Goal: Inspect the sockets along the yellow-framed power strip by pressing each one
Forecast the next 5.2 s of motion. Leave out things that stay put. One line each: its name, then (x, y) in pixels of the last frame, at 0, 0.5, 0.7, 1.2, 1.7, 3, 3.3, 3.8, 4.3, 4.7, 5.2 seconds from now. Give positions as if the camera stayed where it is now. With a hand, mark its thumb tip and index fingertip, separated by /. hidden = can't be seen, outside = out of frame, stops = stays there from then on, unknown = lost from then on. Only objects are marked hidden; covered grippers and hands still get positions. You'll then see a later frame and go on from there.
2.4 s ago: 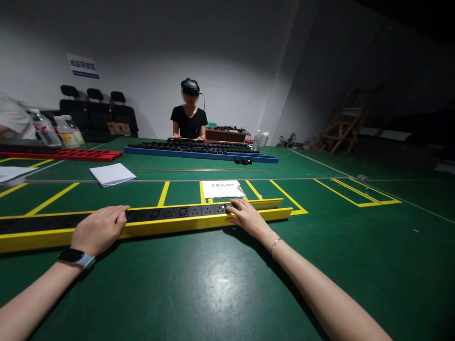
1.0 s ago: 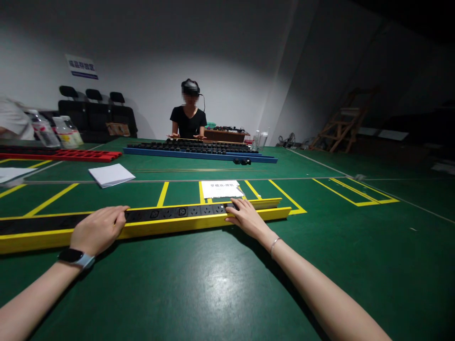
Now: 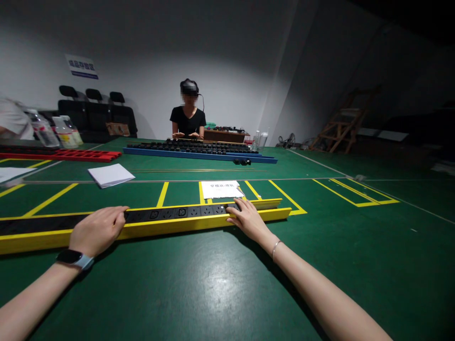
yellow-framed power strip: (137, 223) (138, 223) (138, 223) (138, 223) (137, 223) (137, 223) (137, 223) (137, 223) (160, 218) stops
left hand: (123, 218)/(126, 208) (123, 218)/(126, 208) (123, 218)/(126, 208) (123, 218)/(126, 208) (123, 219)/(127, 206) (123, 219)/(127, 206) (123, 218)/(127, 207) (123, 219)/(128, 206) (131, 221)/(137, 207) stops
right hand: (228, 219)/(227, 210) (228, 219)/(229, 211) (228, 220)/(230, 212) (228, 220)/(232, 213) (226, 221)/(224, 215) (223, 220)/(228, 220) (223, 220)/(227, 220) (223, 219)/(227, 219) (248, 214)/(250, 213) (240, 214)/(236, 209) (242, 211)/(238, 210)

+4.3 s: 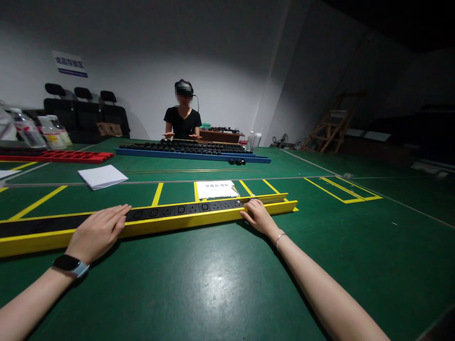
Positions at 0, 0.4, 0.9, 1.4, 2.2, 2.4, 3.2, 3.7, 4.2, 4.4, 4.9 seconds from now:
right hand: (242, 212)/(244, 211) (234, 212)/(230, 208) (237, 210)/(233, 209) (236, 211)/(231, 208) (237, 210)/(231, 205) (237, 210)/(232, 207) (241, 205)/(238, 206) (236, 211)/(230, 207) stops

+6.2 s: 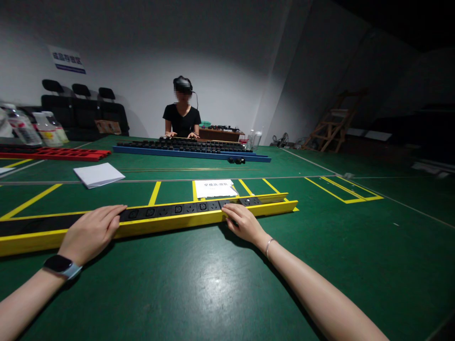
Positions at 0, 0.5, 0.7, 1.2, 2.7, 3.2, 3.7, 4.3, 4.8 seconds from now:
right hand: (229, 220)/(221, 210) (230, 218)/(222, 210) (230, 218)/(222, 210) (231, 216)/(224, 209) (231, 217)/(224, 208) (217, 216)/(217, 208) (219, 215)/(223, 216) (230, 214)/(226, 203) (227, 214)/(222, 206)

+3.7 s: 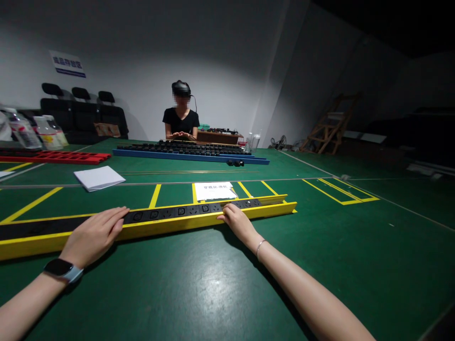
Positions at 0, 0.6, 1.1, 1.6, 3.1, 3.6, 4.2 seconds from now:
right hand: (218, 217)/(222, 218) (229, 217)/(226, 205) (226, 216)/(221, 208) (228, 218)/(222, 210) (225, 222)/(216, 211) (225, 220)/(218, 210) (227, 218)/(221, 208)

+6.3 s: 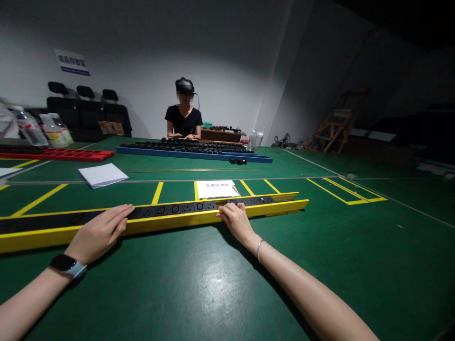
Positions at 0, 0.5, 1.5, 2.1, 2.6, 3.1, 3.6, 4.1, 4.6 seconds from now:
yellow-framed power strip: (162, 218) (173, 215) stops
right hand: (217, 213)/(219, 213) (238, 211)/(237, 205) (230, 214)/(224, 205) (233, 211)/(226, 205) (232, 216)/(224, 207) (231, 215)/(224, 203) (231, 213)/(224, 204) (231, 213)/(227, 205) (229, 212)/(230, 209)

